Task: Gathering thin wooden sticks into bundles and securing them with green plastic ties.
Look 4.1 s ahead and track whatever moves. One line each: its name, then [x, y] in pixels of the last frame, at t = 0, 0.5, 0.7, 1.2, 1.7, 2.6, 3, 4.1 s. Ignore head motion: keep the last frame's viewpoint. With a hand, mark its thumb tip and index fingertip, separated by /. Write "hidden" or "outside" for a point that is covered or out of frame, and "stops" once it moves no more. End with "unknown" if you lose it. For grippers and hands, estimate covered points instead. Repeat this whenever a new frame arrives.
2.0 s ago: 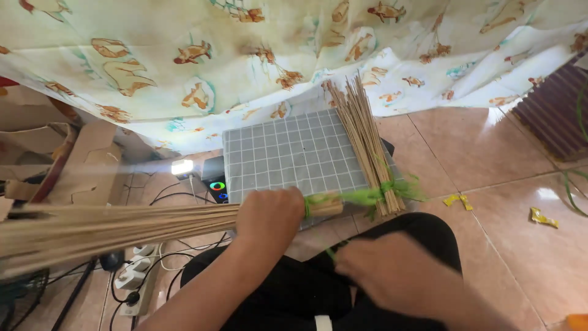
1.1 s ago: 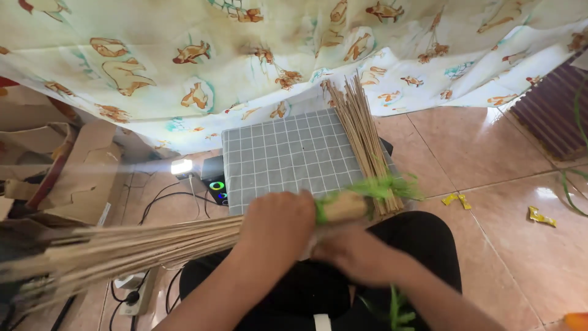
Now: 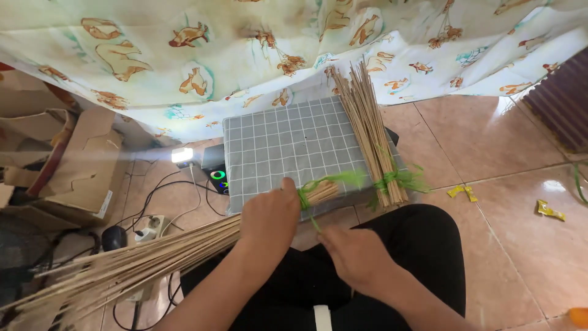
bundle of thin wooden sticks: [188, 248] [298, 271] [300, 266] [304, 275] [307, 280] [300, 270] stops
green plastic tie: [305, 197] [318, 196] [311, 187] [316, 198] [308, 202] [305, 195] [324, 197] [337, 205]
left hand: [281, 201]/[282, 200] [331, 209]/[324, 216] [319, 202]/[315, 214] [309, 188]/[312, 194] [318, 191]/[319, 199] [318, 202]/[324, 195] [322, 205]/[323, 197] [322, 200]/[325, 206]
right hand: [325, 244]/[323, 236] [335, 205]/[330, 214] [331, 202]/[328, 214] [332, 182]/[325, 194] [326, 197]/[320, 190] [317, 197]/[313, 193] [330, 176]/[327, 193] [327, 200]/[319, 191]

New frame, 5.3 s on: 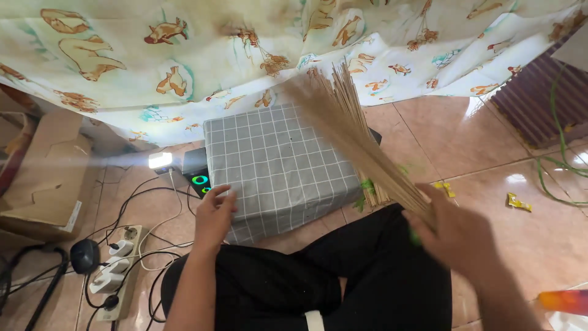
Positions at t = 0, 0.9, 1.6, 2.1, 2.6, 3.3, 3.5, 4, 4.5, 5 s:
bundle of thin wooden sticks: [360, 152] [333, 136] [334, 144] stops
green plastic tie: [415, 235] hidden [354, 183] stops
left hand: [232, 197]/[230, 189] [244, 207]/[251, 196] unknown
right hand: [409, 218]/[424, 185] [345, 176]/[338, 163] [321, 213]/[318, 194] [307, 231]/[306, 221] [304, 242]/[299, 231] [304, 243]/[300, 229] [305, 247]/[300, 234] [306, 251]/[302, 236] [308, 255]/[304, 238] [308, 248]/[303, 230]

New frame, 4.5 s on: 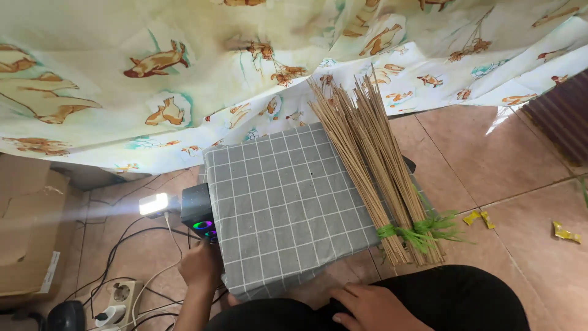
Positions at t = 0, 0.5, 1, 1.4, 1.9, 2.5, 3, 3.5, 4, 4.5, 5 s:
bundle of thin wooden sticks: [356, 177] [356, 177] [356, 177] [356, 177] [355, 185] [252, 206] [239, 200] [228, 197] [243, 197] [288, 213] [287, 214]
green plastic tie: [388, 232] [388, 232] [388, 232] [388, 232] [379, 257] [364, 299] [330, 303] [319, 287] [326, 293] [327, 327] [323, 316]
left hand: [212, 248]/[207, 250] [213, 249]/[205, 254] [303, 238]/[292, 210] [315, 247]/[298, 218] [342, 238]/[315, 217] [303, 235]/[301, 221] [308, 235]/[306, 222] [295, 235]/[290, 218] [305, 236]/[300, 233] [325, 250]/[323, 244] [321, 239]/[317, 240]
right hand: [339, 320]/[331, 295] [341, 318]/[332, 293] [320, 222]/[325, 198] [339, 236]/[342, 215] [378, 244]/[385, 210] [354, 311]/[343, 266] [361, 304]/[352, 270] [346, 322]/[342, 318] [342, 316]/[335, 310] outside [345, 321]/[330, 322]

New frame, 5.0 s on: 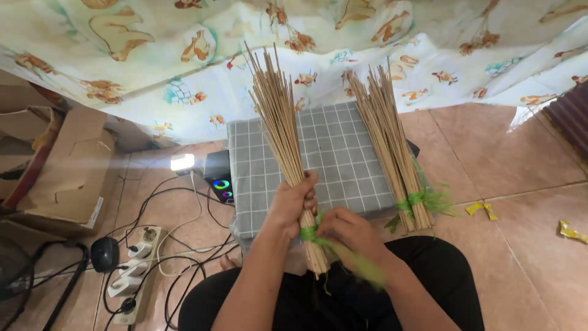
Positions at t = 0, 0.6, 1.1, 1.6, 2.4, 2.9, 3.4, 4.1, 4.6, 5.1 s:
bundle of thin wooden sticks: [290, 161] [273, 153] [255, 149] [207, 143] [154, 172] [128, 184] [164, 155] [158, 158] [205, 117] [288, 132]
green plastic tie: [311, 234] [317, 221] [309, 215] [305, 202] [261, 162] [241, 162] [279, 171] [339, 154] [362, 147] [362, 147]
left hand: [316, 173]/[312, 176] [305, 164]/[306, 154] [290, 162]/[288, 150] [256, 148]/[265, 145] [194, 141]/[197, 144] [168, 147]/[174, 145] [218, 136]/[234, 146] [205, 142]/[217, 155] [275, 142]/[270, 151] [328, 163]/[324, 162]
right hand: [327, 235]/[314, 233] [385, 200]/[347, 197] [401, 206]/[359, 196] [330, 204]/[328, 199] [402, 133]/[395, 141] [402, 103]/[402, 105] [279, 185]/[274, 164] [360, 145]/[359, 137] [352, 179]/[351, 151] [293, 226]/[318, 168]

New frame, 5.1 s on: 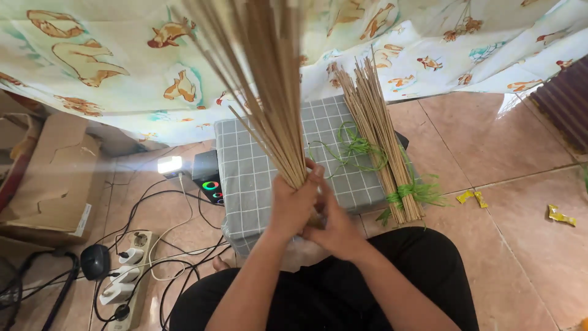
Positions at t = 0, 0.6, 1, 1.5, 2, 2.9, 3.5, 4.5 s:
bundle of thin wooden sticks: [280, 138] [273, 190] [250, 168] [258, 174] [260, 173] [261, 169] [257, 156] [257, 156]
bundle of thin wooden sticks: [384, 138] [384, 138] [384, 138] [384, 138] [384, 138] [387, 141] [340, 150] [325, 146]
green plastic tie: [411, 190] [411, 190] [411, 190] [411, 190] [411, 190] [408, 187] [385, 212] [360, 204]
left hand: [321, 169]/[318, 167] [292, 200]/[288, 194] [262, 187]/[240, 162] [268, 188]/[251, 172] [257, 186]/[247, 179] [298, 197]/[277, 175] [200, 183]/[198, 184] [221, 206]/[218, 210]
right hand: [289, 233]/[312, 173] [293, 256]/[286, 250] [282, 269]/[288, 239] [291, 253]/[288, 227] [291, 238]/[290, 213] [396, 181]/[412, 177] [378, 208]/[379, 200] [359, 209]/[355, 201]

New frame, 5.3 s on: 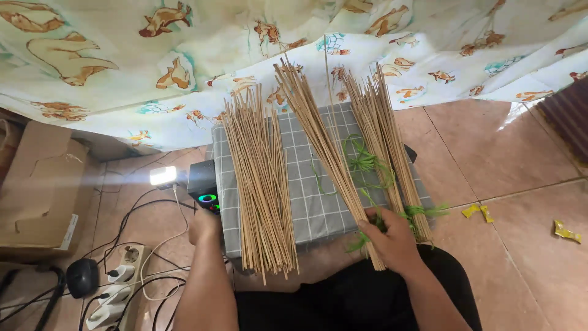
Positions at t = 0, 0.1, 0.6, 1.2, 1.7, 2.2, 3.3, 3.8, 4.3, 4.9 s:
bundle of thin wooden sticks: [329, 161] [329, 162] [276, 195] [182, 185] [188, 182] [194, 160] [229, 184] [245, 184] [238, 182] [175, 183]
green plastic tie: [372, 230] [373, 230] [370, 251] [318, 258] [298, 260] [300, 265] [312, 255] [321, 255] [324, 261] [281, 253]
left hand: [214, 215]/[210, 219] [208, 209]/[203, 213] [308, 209]/[309, 187] [218, 193]/[251, 173] [259, 196]/[271, 193] [270, 202]/[281, 200] [277, 195]/[286, 191] [287, 199]/[297, 194] [286, 199]/[295, 193] [233, 193]/[239, 191]
right hand: [363, 227]/[363, 216] [364, 227]/[363, 216] [351, 268]/[347, 251] [324, 275]/[318, 229] [343, 264]/[339, 225] [319, 279]/[314, 274] [329, 251]/[325, 238] [327, 242]/[324, 235] [338, 269]/[327, 246] [332, 272]/[334, 246]

